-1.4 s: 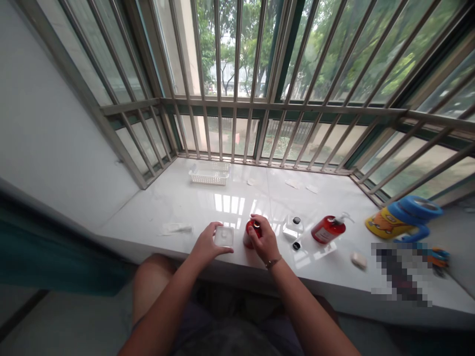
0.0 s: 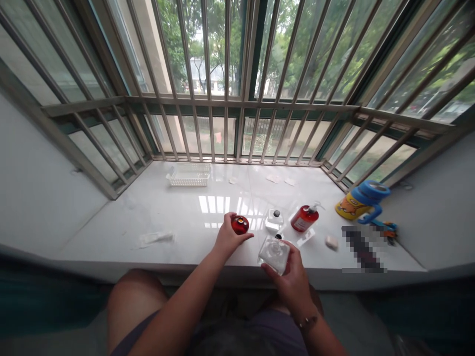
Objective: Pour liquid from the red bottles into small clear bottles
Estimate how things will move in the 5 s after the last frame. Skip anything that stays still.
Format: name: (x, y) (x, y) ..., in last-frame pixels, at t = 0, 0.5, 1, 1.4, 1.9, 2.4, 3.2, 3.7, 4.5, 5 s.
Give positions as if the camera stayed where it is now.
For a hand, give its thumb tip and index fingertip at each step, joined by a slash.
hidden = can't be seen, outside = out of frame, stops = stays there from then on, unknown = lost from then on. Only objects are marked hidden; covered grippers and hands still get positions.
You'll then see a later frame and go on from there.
red bottle without pump: (240, 226) (227, 228) (232, 238) (232, 250) (233, 248) (233, 248) (232, 247) stops
small clear square bottle: (274, 254) (272, 259) (269, 255) (260, 251) (257, 247) (255, 245) (254, 243) (253, 242) (252, 239) (252, 238)
left hand: (253, 235)/(236, 214) (220, 231)/(213, 209) (240, 250)/(233, 228) (236, 263)/(235, 237) (236, 263)/(235, 236) (237, 263)/(236, 236) (236, 262)/(235, 236) stops
right hand: (265, 262)/(279, 243) (264, 267)/(277, 246) (261, 264)/(273, 243) (255, 260)/(261, 238) (260, 254)/(254, 233) (260, 251)/(251, 231) (259, 249)/(249, 229) (257, 248)/(247, 229) (262, 246)/(247, 226) (264, 244)/(247, 225)

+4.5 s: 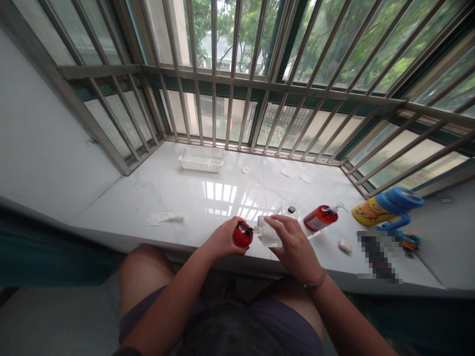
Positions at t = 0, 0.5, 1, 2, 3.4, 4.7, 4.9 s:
right hand: (277, 240)/(264, 219) (279, 239)/(265, 218) (280, 239)/(264, 218) (281, 237)/(263, 217) (279, 230)/(260, 217) (277, 226)/(259, 219) (276, 226)/(259, 219)

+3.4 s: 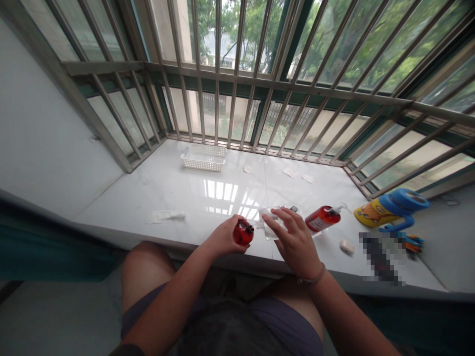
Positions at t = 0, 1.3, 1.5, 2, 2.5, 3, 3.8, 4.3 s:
small clear square bottle: (270, 225) (270, 223) (269, 223) (268, 221) (266, 218) (265, 217) (263, 215) (262, 214)
right hand: (281, 230)/(262, 216) (279, 226)/(262, 218) (279, 226)/(261, 218) (277, 225)/(259, 218) (275, 225)/(256, 219) (273, 224)/(256, 219) (271, 224)/(254, 220) (270, 223)/(252, 220)

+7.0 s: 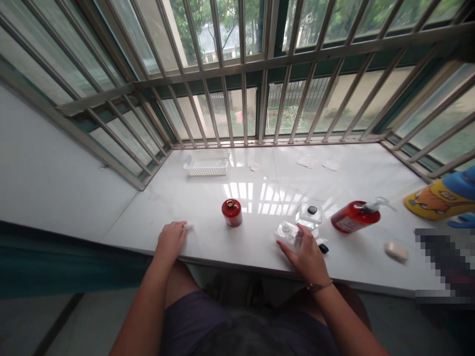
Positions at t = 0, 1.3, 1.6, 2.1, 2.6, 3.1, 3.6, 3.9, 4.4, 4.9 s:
small white bottle cap: (188, 227) (279, 223) (284, 230) stops
left hand: (185, 229)/(186, 224) (282, 229)/(273, 219) (288, 245)/(281, 222) (287, 249)/(277, 220) (291, 243)/(281, 228) (287, 245)/(278, 225) (290, 238)/(278, 228) (285, 235)/(287, 228) (291, 236)/(281, 230) (293, 242)/(284, 222)

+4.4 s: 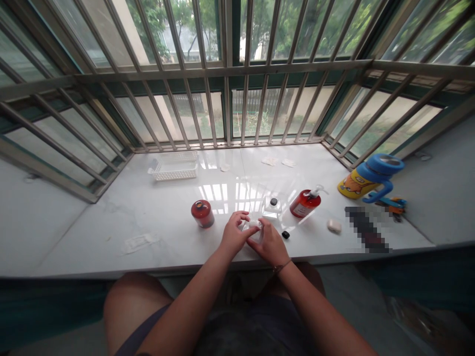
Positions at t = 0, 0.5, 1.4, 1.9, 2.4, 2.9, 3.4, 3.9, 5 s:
left hand: (257, 228)/(249, 224) (259, 233)/(251, 217) (247, 229)/(249, 225) (268, 242)/(260, 227) (251, 229)/(241, 220) (248, 229)/(250, 225) (264, 242)/(259, 225) (258, 231)/(255, 224) (257, 232)/(260, 226)

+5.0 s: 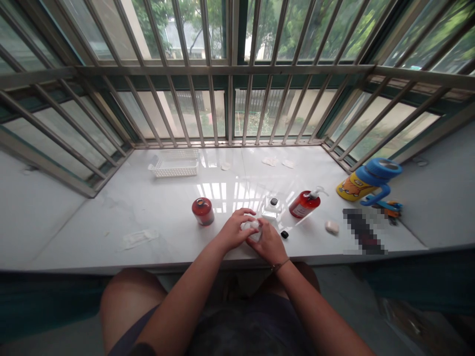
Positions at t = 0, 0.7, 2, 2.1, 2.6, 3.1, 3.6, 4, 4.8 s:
small clear square bottle: (253, 232) (254, 228) (243, 233) (246, 232) (249, 234) (252, 236) (251, 233) (250, 234) (244, 233)
small white bottle cap: (255, 224) (254, 222) (246, 227) (248, 226) hidden hidden hidden hidden (245, 228)
left hand: (257, 231)/(259, 225) (213, 211)/(193, 192) (220, 223)/(215, 207) (238, 236)/(240, 219) (251, 230)/(256, 227) (249, 230)/(253, 228) (251, 228)/(249, 226) (249, 228)/(252, 226) (215, 216)/(207, 201)
right hand: (247, 236)/(256, 220) (250, 231)/(259, 214) (244, 229)/(248, 227) (245, 231)/(249, 227) (247, 231)/(252, 222) (249, 231)/(250, 224) (252, 228)/(249, 223) (245, 232)/(248, 221) (262, 229)/(263, 219)

